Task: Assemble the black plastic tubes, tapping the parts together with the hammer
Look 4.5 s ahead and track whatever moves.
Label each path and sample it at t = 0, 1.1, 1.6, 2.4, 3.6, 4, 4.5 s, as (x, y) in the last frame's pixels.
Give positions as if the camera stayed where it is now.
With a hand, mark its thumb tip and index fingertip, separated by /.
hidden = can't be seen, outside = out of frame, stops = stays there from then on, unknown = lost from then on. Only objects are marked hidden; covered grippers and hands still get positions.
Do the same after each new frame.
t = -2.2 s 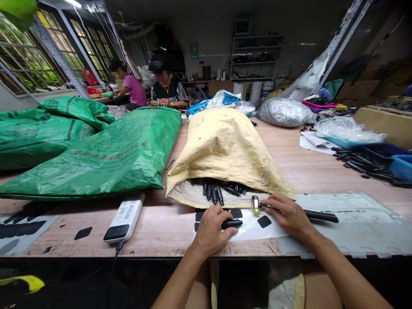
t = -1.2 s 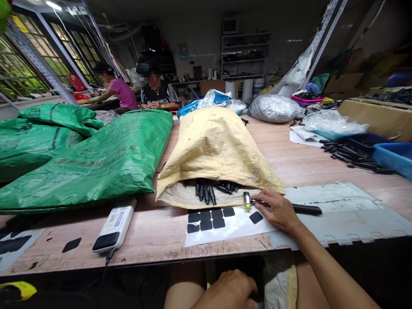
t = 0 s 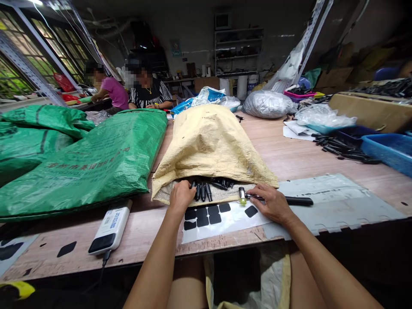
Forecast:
hammer with yellow face and black handle: (276, 199) (268, 209) (259, 228) (272, 195) stops
black plastic tube: (203, 191) (203, 191) (203, 191) (203, 191) (203, 191) (203, 191) (214, 208)
left hand: (192, 187)/(191, 188) (220, 222)/(219, 217) (219, 220)/(220, 217) (216, 222)/(216, 216) (262, 300)/(258, 294) (197, 189)/(196, 193) (214, 210)/(214, 206)
right hand: (252, 197)/(247, 194) (248, 202)/(238, 194) (233, 217)/(223, 210) (249, 194)/(244, 191) stops

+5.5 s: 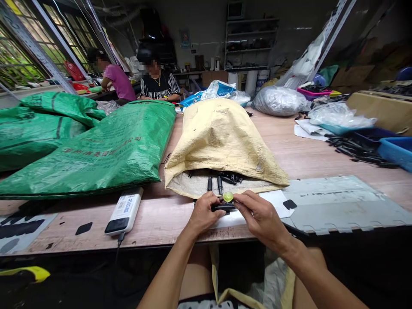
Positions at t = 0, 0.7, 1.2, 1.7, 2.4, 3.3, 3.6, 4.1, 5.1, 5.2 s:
hammer with yellow face and black handle: (270, 217) (277, 219) (274, 192) (274, 192) (274, 192) (274, 192) (275, 192) (273, 201) (283, 192) (282, 188)
black plastic tube: (222, 207) (223, 207) (224, 207) (221, 203) (253, 266) hidden hidden hidden hidden hidden
black plastic tube: (210, 184) (210, 184) (210, 184) (210, 184) (210, 184) (208, 183) (230, 207) stops
left hand: (224, 212)/(224, 210) (223, 212)/(224, 207) (224, 212)/(224, 208) (223, 203)/(225, 207) (253, 274)/(252, 270) (209, 186)/(206, 189) (229, 210)/(228, 206) (227, 212)/(228, 207) stops
right hand: (238, 205)/(229, 199) (246, 202)/(239, 196) (252, 193)/(247, 191) (252, 194)/(248, 191) (252, 194)/(248, 191) (252, 193)/(249, 192) (252, 194)/(250, 192) (249, 195)/(242, 189) (256, 186)/(251, 183) (256, 186)/(251, 184)

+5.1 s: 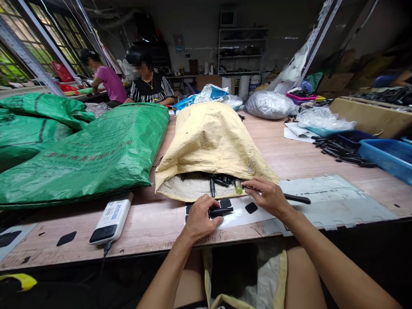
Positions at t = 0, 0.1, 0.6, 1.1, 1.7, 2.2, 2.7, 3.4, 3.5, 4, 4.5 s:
hammer with yellow face and black handle: (273, 193) (272, 189) (268, 189) (268, 190) (269, 190) (270, 190) (255, 209) (259, 212) (263, 198) (267, 188) (268, 188)
black plastic tube: (220, 211) (221, 211) (250, 248) hidden hidden hidden hidden hidden hidden hidden hidden
black plastic tube: (212, 187) (212, 187) (212, 187) (212, 187) (210, 185) (213, 209) (212, 210) (212, 211) (212, 210) (216, 215) hidden
left hand: (219, 217)/(220, 210) (219, 216)/(220, 210) (247, 251)/(249, 250) (250, 287)/(250, 277) (213, 189)/(208, 192) (216, 213)/(215, 209) (215, 213)/(213, 209) (214, 214)/(213, 209) (214, 215)/(213, 208) (219, 219)/(220, 214) (246, 275)/(249, 265)
right hand: (247, 188)/(242, 185) (247, 188)/(243, 186) (247, 191)/(243, 188) (246, 191)/(243, 188) (247, 191)/(243, 188) (247, 190)/(244, 189) (230, 202)/(222, 196) (232, 203)/(225, 199) (237, 192)/(232, 189) (246, 191)/(243, 188) (247, 190)/(244, 188)

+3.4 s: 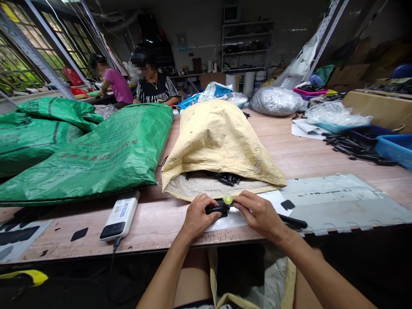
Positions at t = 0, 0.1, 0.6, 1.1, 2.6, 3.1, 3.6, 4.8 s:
hammer with yellow face and black handle: (265, 212) (270, 197) (274, 187) stops
black plastic tube: hidden hidden hidden hidden hidden hidden (225, 197) (225, 216)
left hand: (219, 213)/(218, 208) (219, 214)/(217, 207) (225, 219)/(225, 213) (253, 275)/(255, 264) unknown
right hand: (238, 202)/(230, 198) (243, 191)/(237, 188) (252, 190)/(248, 187) (252, 189)/(249, 187) (252, 188)/(249, 187) (252, 188)/(249, 188) (252, 189)/(248, 188) (257, 184)/(250, 181)

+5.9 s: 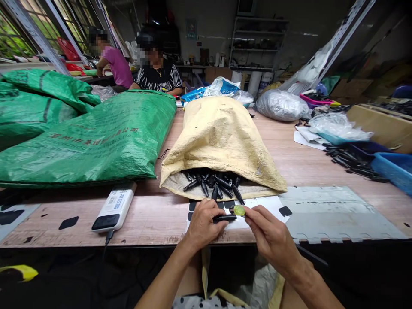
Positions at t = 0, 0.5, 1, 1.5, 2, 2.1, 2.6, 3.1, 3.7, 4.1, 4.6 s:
hammer with yellow face and black handle: (279, 235) (293, 208) (288, 206) (289, 207) (290, 207) (290, 207) (290, 208) (295, 218) (278, 238) (291, 236) (299, 223)
black plastic tube: (214, 192) (214, 192) (214, 192) (214, 192) (214, 199) (213, 197) (227, 216) (226, 217) (224, 216) (227, 215) (218, 213)
left hand: (226, 222)/(229, 216) (222, 221)/(224, 216) (226, 222)/(228, 219) (231, 279)/(231, 278) (220, 204)/(212, 204) (216, 203)/(208, 202) (224, 221)/(223, 216) (223, 221)/(224, 216) (224, 219)/(225, 216) (223, 221)/(222, 216) (223, 219)/(224, 209)
right hand: (250, 223)/(238, 207) (266, 195)/(260, 189) (263, 197)/(258, 191) (263, 197)/(258, 191) (263, 197)/(258, 191) (262, 197)/(257, 191) (262, 197)/(257, 191) (266, 201)/(259, 193) (246, 221)/(236, 210) (260, 213)/(252, 203) (272, 199)/(268, 192)

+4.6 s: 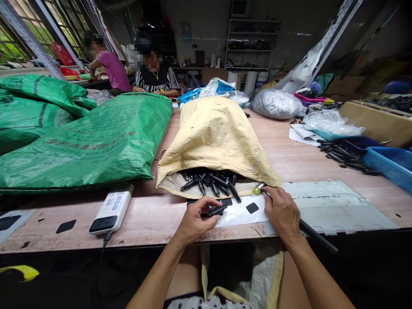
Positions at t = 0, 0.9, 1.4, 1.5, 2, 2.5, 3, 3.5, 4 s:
black plastic tube: (215, 189) (215, 189) (215, 189) (215, 189) (218, 189) (222, 199) (222, 208) (219, 209) (223, 210)
left hand: (219, 217)/(221, 206) (258, 300)/(255, 286) (250, 286)/(261, 274) (232, 224)/(240, 220) (213, 194)/(219, 194) (224, 202)/(228, 198) (226, 212)/(228, 207) (218, 212)/(224, 210) (223, 213)/(226, 210)
right hand: (268, 196)/(264, 189) (268, 196)/(265, 189) (268, 196)/(265, 190) (268, 196)/(265, 190) (268, 196)/(264, 190) (269, 196)/(265, 190) (268, 196)/(265, 190) (258, 200)/(253, 192) (229, 212)/(225, 208)

